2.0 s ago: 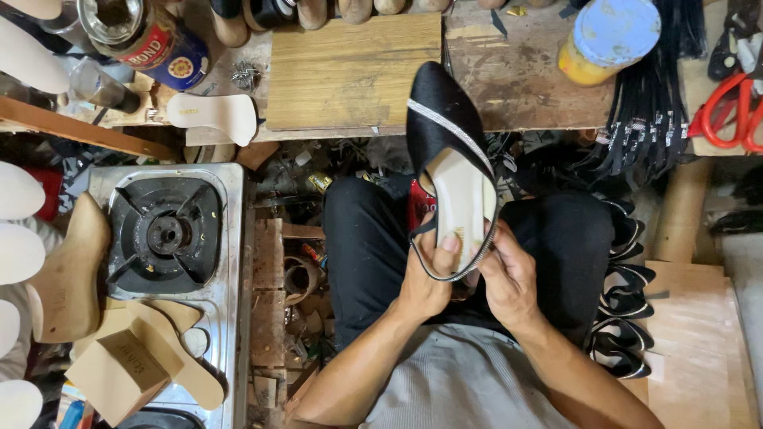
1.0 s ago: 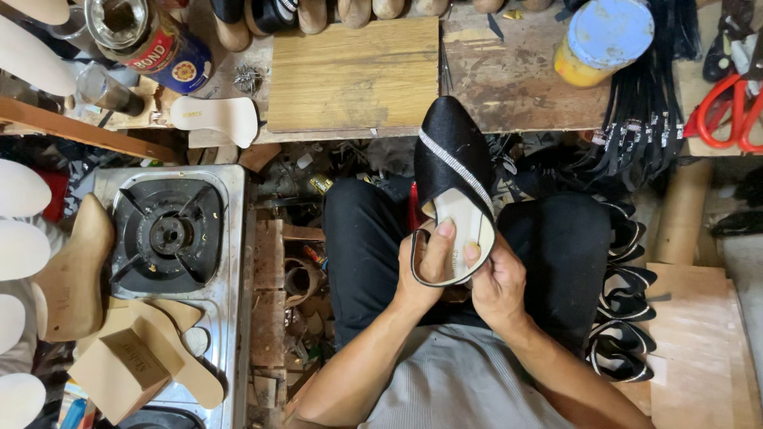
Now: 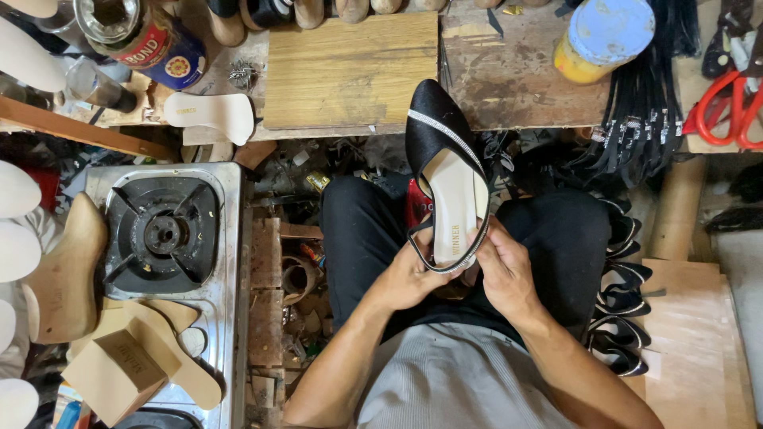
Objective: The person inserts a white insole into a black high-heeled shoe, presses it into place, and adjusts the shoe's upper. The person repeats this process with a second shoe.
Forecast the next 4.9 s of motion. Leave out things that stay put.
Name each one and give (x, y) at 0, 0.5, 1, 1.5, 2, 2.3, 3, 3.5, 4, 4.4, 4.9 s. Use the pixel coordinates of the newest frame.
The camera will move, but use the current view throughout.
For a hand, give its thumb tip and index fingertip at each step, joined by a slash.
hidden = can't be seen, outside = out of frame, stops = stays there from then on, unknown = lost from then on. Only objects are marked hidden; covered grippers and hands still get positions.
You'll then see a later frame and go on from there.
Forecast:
black high-heeled shoe with rhinestone strap: (446, 174) (420, 200) (462, 219) (465, 222) (457, 237) (428, 223) (431, 214) (414, 203) (421, 198) (417, 198) (422, 186)
white insole with gold logo: (453, 210) (433, 233) (461, 258) (467, 260) (459, 277) (439, 247) (448, 232) (428, 224) (439, 226) (427, 210) (442, 202)
left hand: (456, 273)/(458, 235) (420, 192)/(415, 173) (445, 225)/(433, 181) (466, 236)/(449, 190) (424, 221)/(459, 222) (377, 201)/(440, 199) (384, 205)/(435, 198) (351, 189)/(412, 171) (360, 183)/(421, 166) (356, 179)/(422, 167) (368, 174)/(419, 159)
right hand: (473, 236)/(462, 227) (458, 257)/(447, 247) (468, 218)/(484, 186) (482, 213)/(488, 188) (463, 229)/(485, 171) (474, 235)/(483, 194) (443, 274)/(444, 230) (502, 260)/(500, 228) (475, 238)/(458, 231) (474, 234)/(449, 231) (469, 255)/(454, 231)

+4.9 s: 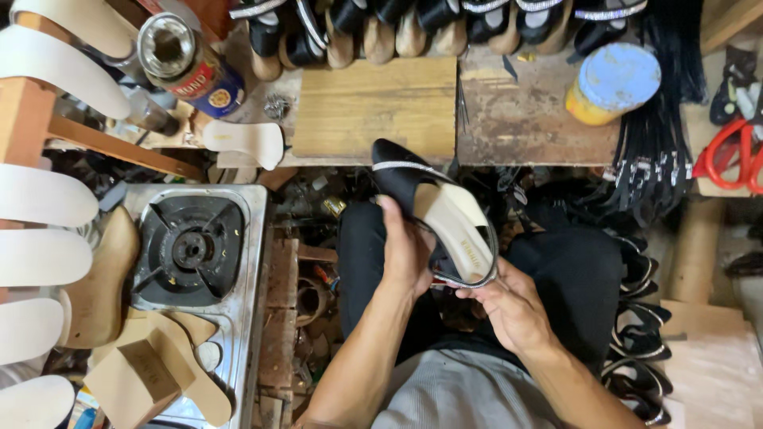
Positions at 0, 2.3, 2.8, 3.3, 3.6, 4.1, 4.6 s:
white insole: hidden hidden hidden hidden (359, 41) (340, 71) (355, 180)
white insole: hidden hidden hidden hidden (367, 46) (349, 50) (443, 226)
right hand: (481, 284)/(466, 260) (461, 296)/(463, 276) (461, 296)/(462, 277) (467, 303)/(466, 286) (464, 301)/(463, 285) (461, 269)/(461, 249) (467, 212)/(466, 187)

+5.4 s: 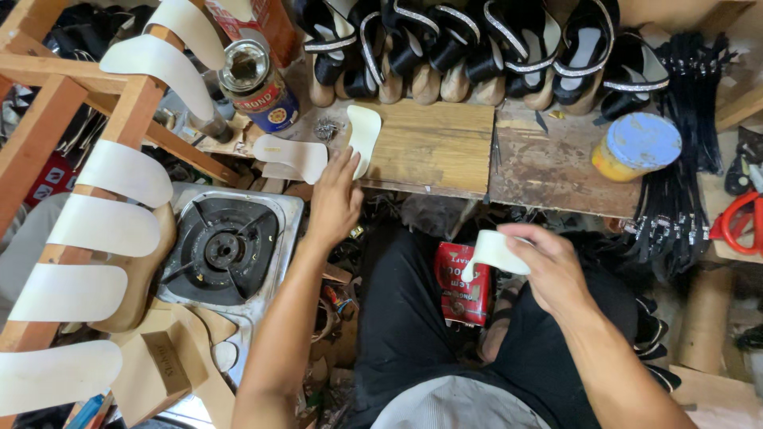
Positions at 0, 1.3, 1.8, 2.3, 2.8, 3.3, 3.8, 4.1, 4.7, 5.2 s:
white insole: (494, 253) hidden (376, 157) stops
white insole: outside outside outside (436, 44) (399, 127) (365, 140) stops
left hand: (357, 185)/(358, 150) (441, 120)/(442, 116) (489, 185)/(490, 188) (427, 261)/(433, 268) (428, 283)/(425, 288) (379, 260)/(385, 231) (416, 273)/(458, 227) (434, 273)/(455, 228) (441, 272)/(461, 244) (420, 265)/(438, 251)
right hand: (509, 239)/(502, 229) (499, 297)/(497, 283) (559, 164)/(568, 141) unknown

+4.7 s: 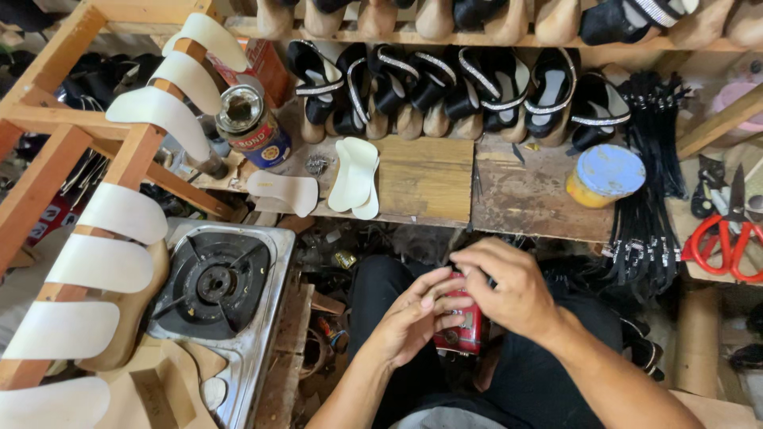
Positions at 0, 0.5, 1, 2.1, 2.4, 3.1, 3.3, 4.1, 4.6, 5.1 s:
white insole with gold logo: hidden outside (491, 190) (466, 331) (472, 330) (506, 326) (507, 327) (494, 306) (495, 299) (505, 307)
left hand: (429, 299)/(447, 270) (409, 292)/(426, 278) (427, 289)/(453, 258) (466, 333)/(478, 322) (468, 325)/(478, 318) (467, 320)/(481, 313) (472, 320)/(489, 317) (465, 291)/(479, 288) (452, 274)/(463, 268) (453, 292)/(471, 279)
right hand: (468, 265)/(459, 255) (675, 28)/(681, 12) (539, 230)/(539, 212) (495, 334)/(484, 290) (500, 334)/(491, 305) (537, 319)/(533, 310) (542, 330)/(547, 299) (510, 336)/(517, 318) (515, 345)/(521, 307) (543, 325)/(543, 301)

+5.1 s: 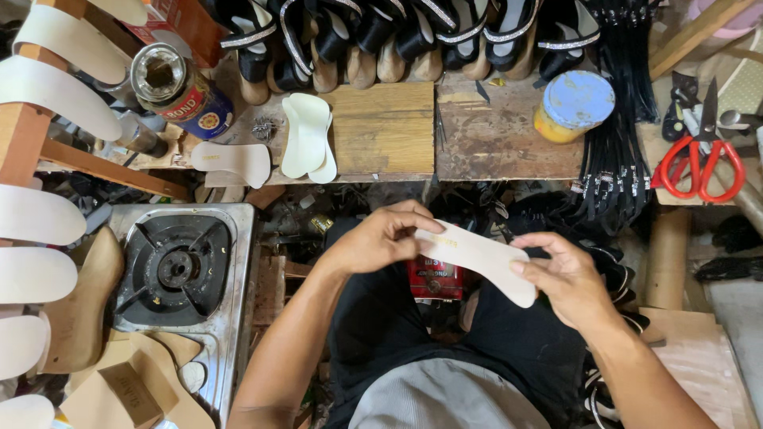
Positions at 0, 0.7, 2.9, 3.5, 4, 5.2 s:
white insole with gold logo: (477, 257) (500, 259) (503, 300) (498, 300) (594, 277) (482, 284)
black high-heeled shoe with rhinestone strap: hidden hidden outside outside (491, 293) (486, 296)
left hand: (424, 248)/(442, 233) (441, 262)/(456, 244) outside (315, 31)/outside (432, 288)/(451, 244) (454, 295)/(469, 255)
right hand: (517, 268)/(516, 245) (546, 266)/(540, 256) (510, 313)/(509, 307) (508, 311)/(508, 308) (604, 286)/(606, 279) (494, 307)/(496, 294)

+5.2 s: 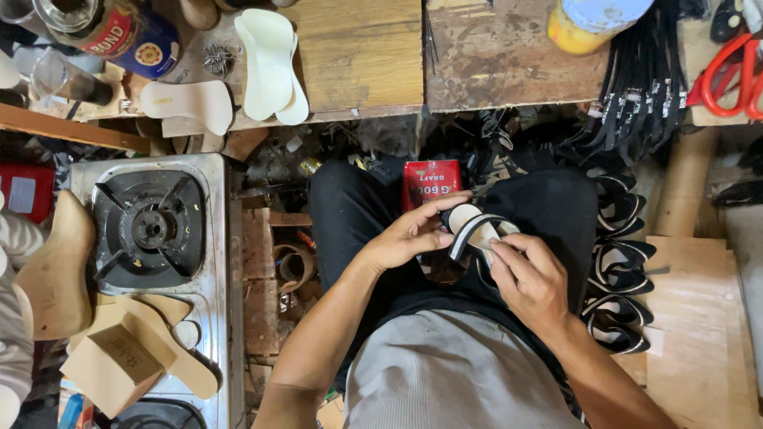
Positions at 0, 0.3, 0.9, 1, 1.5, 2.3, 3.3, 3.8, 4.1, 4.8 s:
white insole with gold logo: (479, 231) (479, 232) (476, 232) (475, 233) (476, 234) (472, 240) (471, 256) (470, 256) (462, 260) (464, 183)
black high-heeled shoe with rhinestone strap: (484, 243) (484, 244) (481, 243) (481, 243) (481, 244) (479, 250) (477, 260) (475, 261) (470, 264) (474, 177)
left hand: (450, 243)/(466, 198) (439, 216)/(466, 199) (450, 216)/(467, 203) (452, 217)/(467, 202) (452, 219)/(469, 204) (447, 219)/(461, 210) (437, 226)/(449, 218) (436, 230)/(451, 220) (442, 240)/(446, 233) (442, 219)/(453, 208)
right hand: (492, 254)/(495, 241) (493, 255)/(495, 243) (488, 254)/(491, 243) (489, 256)/(490, 244) (490, 258)/(489, 245) (480, 262)/(485, 246) (494, 270)/(483, 249) (492, 272)/(481, 248) (489, 273)/(475, 255) (508, 240)/(513, 225)

